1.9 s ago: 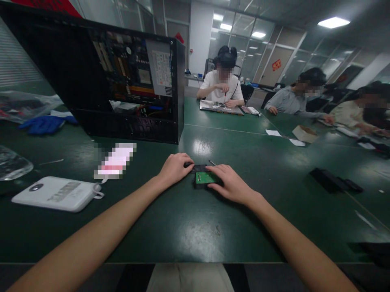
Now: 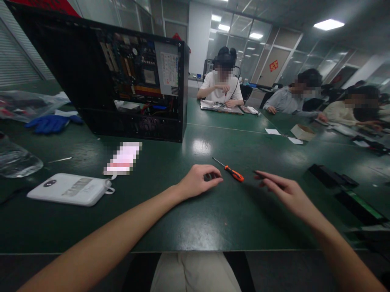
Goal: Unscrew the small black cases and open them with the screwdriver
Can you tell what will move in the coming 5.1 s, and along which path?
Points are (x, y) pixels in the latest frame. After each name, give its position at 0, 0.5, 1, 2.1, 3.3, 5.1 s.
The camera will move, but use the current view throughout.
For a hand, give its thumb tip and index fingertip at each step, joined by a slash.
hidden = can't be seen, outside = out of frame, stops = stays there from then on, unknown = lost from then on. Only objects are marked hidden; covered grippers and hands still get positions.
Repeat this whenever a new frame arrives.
black case lid: (268, 180) (361, 208) (363, 209) (356, 207) (350, 195) (350, 195)
black case with green circuit board: (325, 178) (325, 178) (325, 178) (325, 178) (321, 173) (216, 182)
black case lid: (326, 173) (326, 173) (326, 173) (326, 173) (321, 169) (217, 176)
right hand: (267, 181)/(258, 173) (352, 196)/(353, 191) (353, 199)/(354, 198) (347, 192)/(353, 194) (322, 174)/(330, 174) (222, 187)/(220, 177)

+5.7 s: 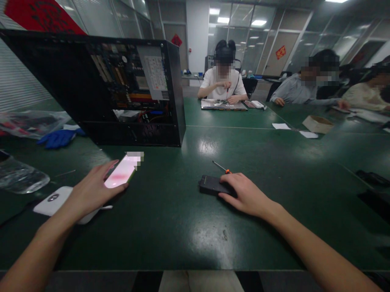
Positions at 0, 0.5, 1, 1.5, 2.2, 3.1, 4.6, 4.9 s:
orange and black screwdriver: (226, 170) (226, 170) (226, 170) (233, 174) (244, 165) (239, 164) (229, 160) (230, 161)
smartphone in green case: (124, 170) (126, 170) (131, 166) (127, 171) stops
left hand: (124, 179)/(115, 161) (119, 173)/(112, 161) (141, 162)/(129, 150) (151, 163)/(145, 149) (222, 192)/(225, 182) (222, 194)/(227, 182) (218, 194)/(221, 182) (218, 194)/(221, 182)
right hand: (221, 195)/(219, 185) (221, 195)/(219, 185) (221, 195)/(219, 178) (235, 172)/(235, 170) (243, 166)/(243, 163) (239, 153)/(236, 149) (223, 162)/(221, 165) (225, 164)/(218, 165)

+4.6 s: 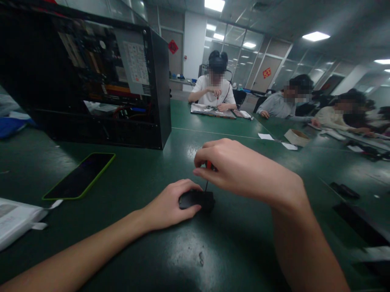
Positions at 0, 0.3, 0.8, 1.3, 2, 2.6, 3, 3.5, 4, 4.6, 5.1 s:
orange and black screwdriver: (208, 169) (208, 171) (210, 173) (211, 169) (206, 182) (200, 180) (204, 176) (202, 180) (193, 194) (197, 185) (191, 191)
right hand: (204, 171)/(202, 174) (207, 174)/(198, 174) (204, 168)/(201, 168) (203, 170)/(199, 167) (202, 180)/(203, 181) (196, 178)/(198, 180) (194, 168)/(200, 169) (199, 178)/(194, 177) (191, 198)/(184, 201) (194, 187)/(189, 188) (191, 195)/(181, 196)

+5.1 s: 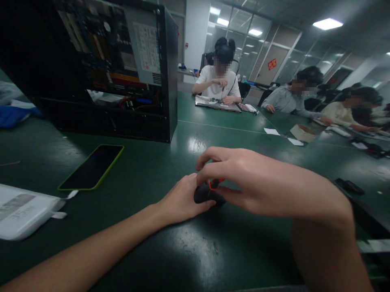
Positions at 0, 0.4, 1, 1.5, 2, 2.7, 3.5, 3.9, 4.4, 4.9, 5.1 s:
black case with green circuit board: (209, 198) (210, 198) (206, 199) (199, 199) (210, 199) (210, 202) (209, 204) (209, 204) (209, 200) stops
black case lid: (208, 194) (208, 193) (203, 198) (199, 196) (208, 194) (210, 198) (209, 199) (209, 199) (209, 196) stops
orange and black screwdriver: (214, 183) (212, 186) hidden hidden (220, 190) (243, 172) (227, 180) (226, 180) (225, 181) (227, 178) (232, 175)
left hand: (213, 203)/(214, 182) (212, 203)/(215, 184) (212, 201)/(217, 185) (208, 200)/(217, 190) (206, 203)/(212, 192) (218, 209)/(219, 192) (217, 211)/(220, 194) (216, 211)/(220, 194) (216, 209)/(217, 192) (215, 208)/(215, 190) (214, 206)/(215, 190)
right hand: (213, 188)/(202, 189) (212, 189)/(202, 190) (210, 195)/(190, 202) (207, 195)/(196, 198) (226, 190)/(215, 196) (241, 156)/(250, 170) (221, 164)/(230, 175) (220, 165)/(229, 176) (217, 164)/(228, 180) (222, 161)/(231, 175) (227, 159)/(236, 172)

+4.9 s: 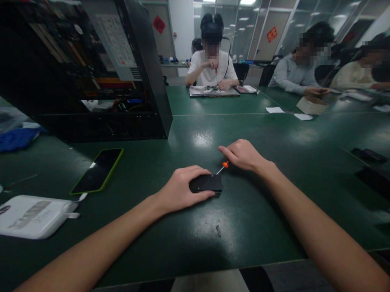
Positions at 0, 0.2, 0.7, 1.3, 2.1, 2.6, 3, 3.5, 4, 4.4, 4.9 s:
black case with green circuit board: (206, 187) (206, 186) (206, 188) (205, 187) (203, 188) (202, 178) (202, 177) (202, 178) (202, 179) (203, 179) (204, 182)
black case lid: (206, 182) (206, 181) (206, 183) (205, 182) (202, 182) (202, 172) (202, 172) (202, 173) (202, 173) (203, 174) (204, 177)
orange and black screwdriver: (226, 165) (230, 161) (233, 159) (224, 163) (214, 167) (215, 160) (211, 161) (209, 163) (214, 161) (215, 163) (213, 165)
left hand: (214, 194)/(213, 178) (213, 193)/(213, 178) (212, 194)/(212, 178) (212, 194)/(212, 177) (201, 194)/(205, 173) (202, 183)/(202, 167) (202, 182)/(202, 166) (201, 183)/(203, 166) (203, 184)/(204, 167) stops
right hand: (218, 148)/(231, 161) (222, 145)/(235, 158) (225, 142)/(238, 156) (217, 145)/(229, 162) (209, 150)/(220, 163) (212, 144)/(221, 157) (211, 146)/(216, 160) (209, 147)/(214, 163) (212, 146)/(218, 160) (213, 148)/(219, 161) (210, 150)/(218, 162)

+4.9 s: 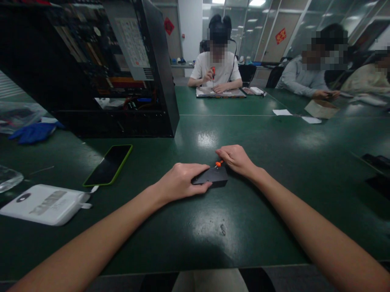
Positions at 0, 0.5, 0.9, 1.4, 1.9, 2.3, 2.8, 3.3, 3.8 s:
black case lid: (210, 175) (211, 172) (211, 171) (198, 154) (202, 164) (199, 164) (198, 166) (197, 163) (202, 159)
orange and black screwdriver: (219, 164) (218, 164) (222, 160) (226, 154) (216, 157) (212, 160) stops
left hand: (208, 184)/(212, 168) (209, 184)/(213, 168) (209, 181)/(213, 167) (196, 152)/(199, 157) (197, 162)/(200, 160) (195, 166)/(194, 160) (196, 165)/(196, 167) (195, 158)/(197, 160) (197, 154)/(198, 152)
right hand: (217, 149)/(223, 162) (214, 150)/(223, 163) (220, 145)/(227, 160) (226, 140)/(233, 155) (216, 154)/(222, 158) (213, 157)/(212, 160) (202, 191)/(202, 173) (203, 191)/(200, 171) (207, 156)/(205, 154)

